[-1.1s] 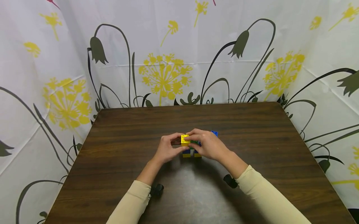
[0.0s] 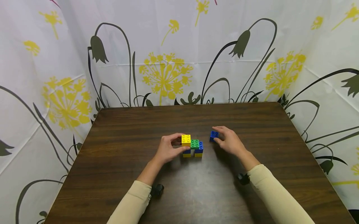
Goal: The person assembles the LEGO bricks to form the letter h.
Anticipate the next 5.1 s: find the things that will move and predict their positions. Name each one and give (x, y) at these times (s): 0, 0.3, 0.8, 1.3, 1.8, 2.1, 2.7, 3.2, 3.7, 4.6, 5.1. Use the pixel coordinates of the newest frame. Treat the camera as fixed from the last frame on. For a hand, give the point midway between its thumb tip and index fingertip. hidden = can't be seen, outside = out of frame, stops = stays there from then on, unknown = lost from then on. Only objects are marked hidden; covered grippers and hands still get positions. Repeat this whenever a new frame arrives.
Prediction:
small blue LEGO brick: (214, 136) (213, 136) (214, 136) (212, 134) (200, 128) (191, 128) (185, 134) stops
right hand: (206, 133) (206, 134) (207, 134) (206, 132) (193, 127) (186, 126) (179, 133) stops

